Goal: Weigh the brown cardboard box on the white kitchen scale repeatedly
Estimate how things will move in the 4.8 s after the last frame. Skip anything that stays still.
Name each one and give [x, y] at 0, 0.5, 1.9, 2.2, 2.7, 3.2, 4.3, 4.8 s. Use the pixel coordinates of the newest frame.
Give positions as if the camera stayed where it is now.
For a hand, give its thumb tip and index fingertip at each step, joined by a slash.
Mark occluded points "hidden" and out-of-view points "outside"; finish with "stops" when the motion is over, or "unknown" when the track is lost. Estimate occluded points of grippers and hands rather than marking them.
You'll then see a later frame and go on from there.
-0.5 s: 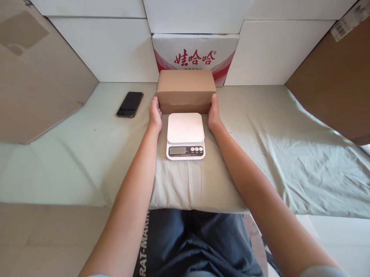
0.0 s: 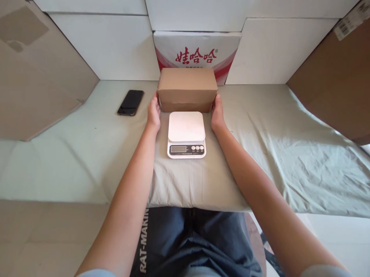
brown cardboard box: [187, 89] [186, 86] [190, 108] stops
left hand: [154, 93]/[161, 91] [154, 90]/[162, 93] [142, 129]/[159, 122] [143, 130]/[159, 122] [135, 129]/[150, 114] [130, 126]/[145, 109] [138, 126]/[157, 114] [134, 128]/[157, 113]

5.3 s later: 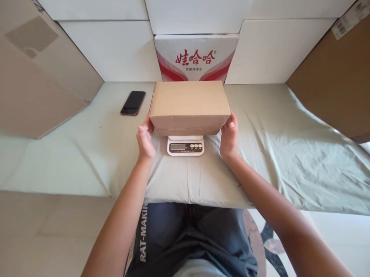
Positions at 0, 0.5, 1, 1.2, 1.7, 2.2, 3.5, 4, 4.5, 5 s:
brown cardboard box: [190, 109] [190, 109] [190, 109] [190, 109] [190, 109] [190, 108] [186, 90] [187, 90] [187, 90] [190, 77]
left hand: [137, 127]/[157, 114] [137, 126]/[157, 114] [137, 126]/[156, 113] [138, 126]/[156, 113] [138, 125]/[156, 113] [141, 128]/[159, 115] [151, 92]/[165, 95] [153, 92]/[166, 93] [151, 90]/[166, 93] [136, 90]/[159, 90]
right hand: [230, 122]/[226, 110] [229, 122]/[223, 110] [229, 122]/[222, 110] [228, 122]/[222, 111] [228, 122]/[220, 111] [225, 124]/[213, 112] [210, 95]/[204, 92] unknown

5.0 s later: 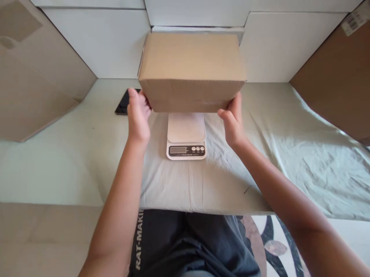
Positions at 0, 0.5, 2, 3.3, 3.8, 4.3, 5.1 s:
brown cardboard box: [192, 73] [191, 106] [189, 107] [189, 107] [189, 107] [189, 107] [186, 84]
left hand: [131, 87]/[157, 87] [136, 128]/[158, 116] [110, 127]/[133, 110] [127, 123]/[144, 111] [128, 128]/[150, 115] [139, 129]/[160, 119] unknown
right hand: [215, 112]/[220, 91] [215, 138]/[219, 111] [240, 119]/[236, 108] [234, 120]/[230, 112] [238, 121]/[232, 109] [229, 127]/[217, 109] [205, 98]/[205, 89]

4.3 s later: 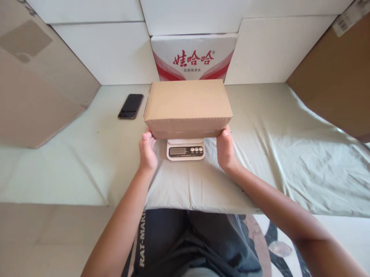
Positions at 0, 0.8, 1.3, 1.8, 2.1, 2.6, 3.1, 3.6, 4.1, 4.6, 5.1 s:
brown cardboard box: [188, 110] [185, 88] [188, 91] [186, 89] [189, 97] [185, 112] stops
right hand: [224, 128]/[213, 112] [204, 101]/[204, 93] [209, 99]/[208, 91] [203, 99]/[205, 87] [216, 122]/[215, 101] [212, 136]/[212, 112] [211, 135]/[210, 112] [212, 134]/[213, 110] [233, 123]/[232, 106] [231, 124]/[228, 109] [228, 128]/[224, 109]

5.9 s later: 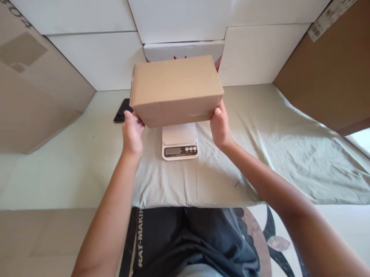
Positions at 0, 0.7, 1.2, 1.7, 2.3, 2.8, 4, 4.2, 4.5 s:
brown cardboard box: [176, 92] [179, 94] [179, 95] [179, 95] [175, 81] [181, 109] [178, 114] stops
left hand: [122, 108]/[148, 106] [144, 97]/[160, 97] [135, 100]/[147, 97] [142, 100]/[159, 98] [126, 88]/[152, 89] [133, 130]/[156, 119] [124, 131]/[145, 117] [118, 132]/[140, 115] [117, 130]/[141, 116]
right hand: [214, 106]/[205, 87] [206, 92]/[200, 89] [208, 96]/[203, 92] [201, 98]/[196, 93] [208, 85]/[202, 75] [213, 128]/[211, 107] [215, 127]/[215, 108] [221, 122]/[220, 107] [222, 121]/[219, 107]

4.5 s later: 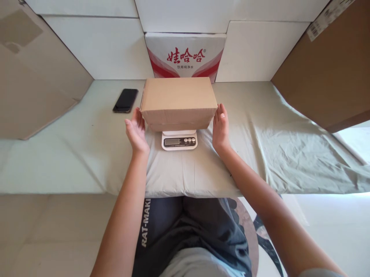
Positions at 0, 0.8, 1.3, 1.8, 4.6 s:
brown cardboard box: [179, 105] [179, 105] [179, 105] [179, 104] [178, 86]
left hand: [117, 117]/[141, 106] [122, 118]/[146, 108] [122, 121]/[148, 110] [130, 121]/[152, 111] [141, 87]/[155, 88]
right hand: [221, 113]/[219, 101] [218, 113]/[212, 104] [216, 114]/[208, 104] [211, 118]/[202, 103] [200, 88]/[197, 83]

